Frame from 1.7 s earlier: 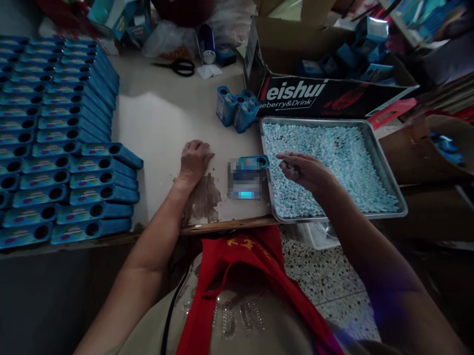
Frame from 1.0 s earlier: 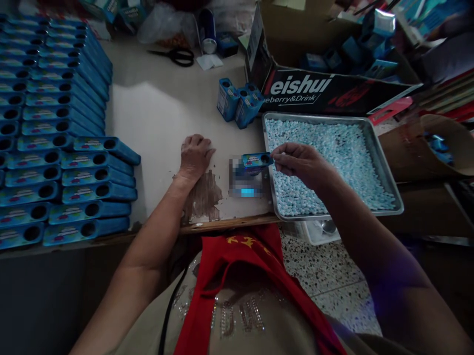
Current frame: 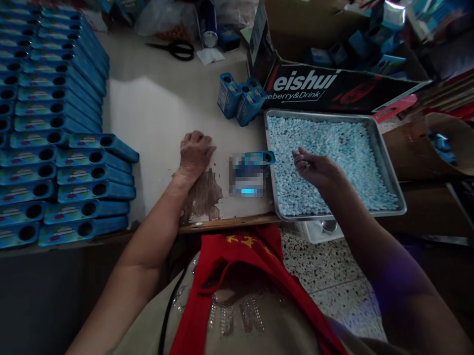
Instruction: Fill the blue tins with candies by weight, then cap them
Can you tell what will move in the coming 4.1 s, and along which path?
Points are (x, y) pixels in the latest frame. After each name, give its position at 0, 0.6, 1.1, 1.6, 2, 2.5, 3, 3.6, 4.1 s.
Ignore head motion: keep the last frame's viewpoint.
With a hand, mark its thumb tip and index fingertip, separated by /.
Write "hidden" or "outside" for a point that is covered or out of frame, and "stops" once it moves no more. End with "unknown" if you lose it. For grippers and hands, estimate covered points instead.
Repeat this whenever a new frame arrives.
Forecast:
right hand: (296, 160)/(301, 147) (286, 139)/(286, 143) (277, 146)/(277, 146) (265, 147)/(265, 157) (265, 145)/(271, 152) (270, 137)/(273, 147) (271, 139)/(274, 148) (266, 143)/(271, 151) (267, 144)/(272, 151)

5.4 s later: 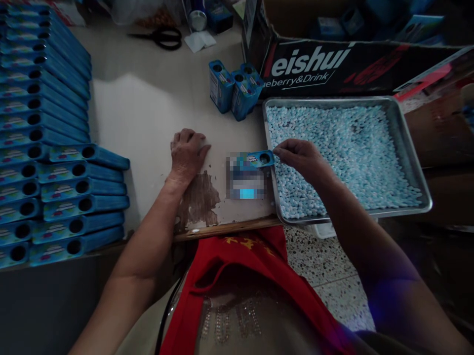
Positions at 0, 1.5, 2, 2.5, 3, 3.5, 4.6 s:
blue candy tin: (255, 163) (255, 163) (255, 163) (252, 160) (273, 152) (270, 148) (261, 153)
left hand: (206, 147)/(205, 141) (210, 145)/(205, 140) (212, 143)/(205, 139) (258, 176)/(249, 147) (265, 154)/(276, 139) (259, 152)/(277, 139) (250, 158)/(268, 147)
right hand: (268, 151)/(276, 158) (271, 157)/(260, 161) (282, 155)/(273, 158) (283, 169)/(282, 169) (296, 145)/(294, 151) (282, 145)/(288, 146) (265, 153)/(270, 149)

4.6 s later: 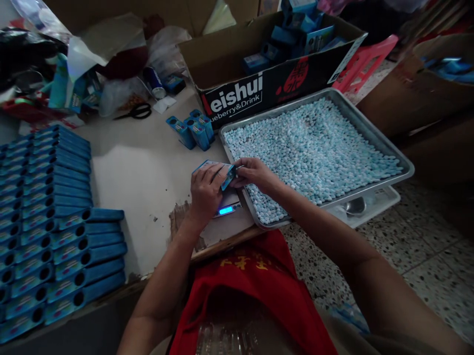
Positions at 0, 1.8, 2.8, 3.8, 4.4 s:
blue candy tin: (222, 176) (84, 222) hidden hidden hidden
blue candy tin: (181, 132) (183, 144) (215, 181) stops
left hand: (218, 182)/(229, 169) (100, 208)/(110, 201) (198, 211)/(187, 186) (201, 210)/(192, 192) (217, 201)/(203, 182)
right hand: (227, 174)/(229, 170) (178, 143)/(178, 140) (230, 144)/(239, 149) (272, 161)/(273, 167) (247, 164)/(249, 169)

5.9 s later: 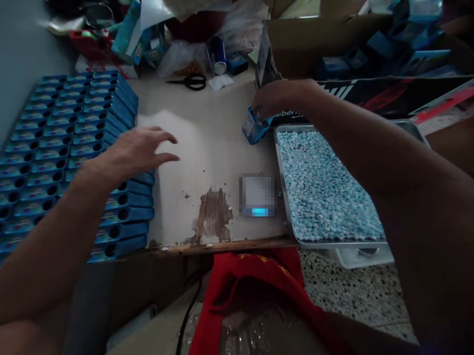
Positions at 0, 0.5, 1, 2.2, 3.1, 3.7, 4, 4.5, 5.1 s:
blue candy tin: hidden (261, 165) (266, 184) (267, 189) (124, 136) hidden hidden hidden hidden
blue candy tin: (265, 119) (265, 119) (265, 119) (265, 119) (265, 119) (260, 118) (249, 135) (269, 187) (269, 186)
left hand: (177, 155)/(176, 143) (266, 180)/(260, 153) (267, 198)/(265, 168) (244, 189)/(233, 174) (137, 137)/(136, 126) (274, 126)/(254, 91) (254, 135)/(249, 119) (274, 205)/(274, 171) (227, 176)/(217, 166)

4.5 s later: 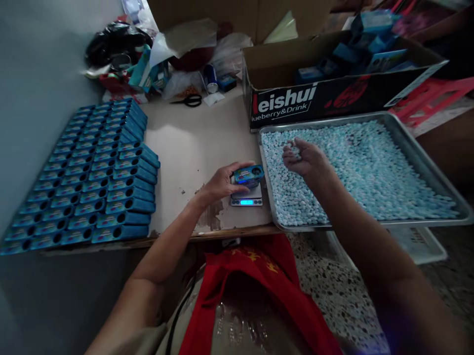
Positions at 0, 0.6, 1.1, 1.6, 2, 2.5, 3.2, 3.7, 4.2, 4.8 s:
blue candy tin: (248, 177) (249, 177) (249, 177) (249, 177) (249, 177) (249, 177) (249, 177) (252, 174) (250, 174) (288, 133)
left hand: (252, 192)/(253, 165) (212, 171)/(206, 164) (223, 172)/(216, 165) (224, 173)/(218, 166) (223, 173)/(218, 167) (226, 173)/(221, 166) (245, 170)/(239, 156) (253, 184)/(254, 160) (252, 189)/(247, 165) (296, 144)/(301, 144)
right hand: (284, 139)/(292, 143) (259, 161)/(266, 156) (254, 162)/(260, 161) (251, 162)/(257, 164) (245, 165)/(254, 166) (263, 143)/(265, 146) (285, 152)/(290, 152) (286, 156)/(289, 153) (284, 156)/(291, 157) (301, 135)/(293, 144)

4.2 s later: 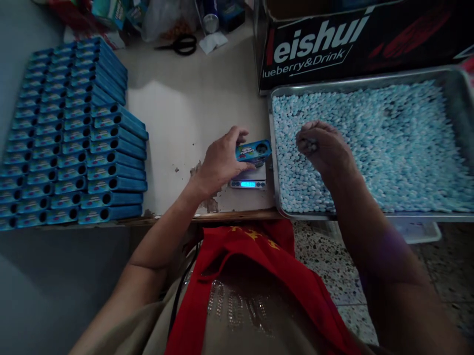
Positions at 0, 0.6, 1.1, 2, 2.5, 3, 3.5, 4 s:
blue candy tin: (253, 152) (311, 97) (314, 95) (244, 152) (247, 156) (247, 156) (247, 156) (255, 150)
left hand: (253, 170)/(249, 140) (318, 114)/(326, 114) (311, 111)/(321, 114) (252, 160)/(235, 143) (199, 165)/(183, 148) (192, 168)/(181, 159) (208, 166)/(200, 157) (253, 156)/(254, 143)
right hand: (297, 130)/(305, 131) (323, 102)/(311, 114) (320, 111)/(310, 112) (292, 128)/(295, 121) (287, 147)/(287, 133) (289, 144)/(291, 134) (277, 129)/(283, 140) unknown

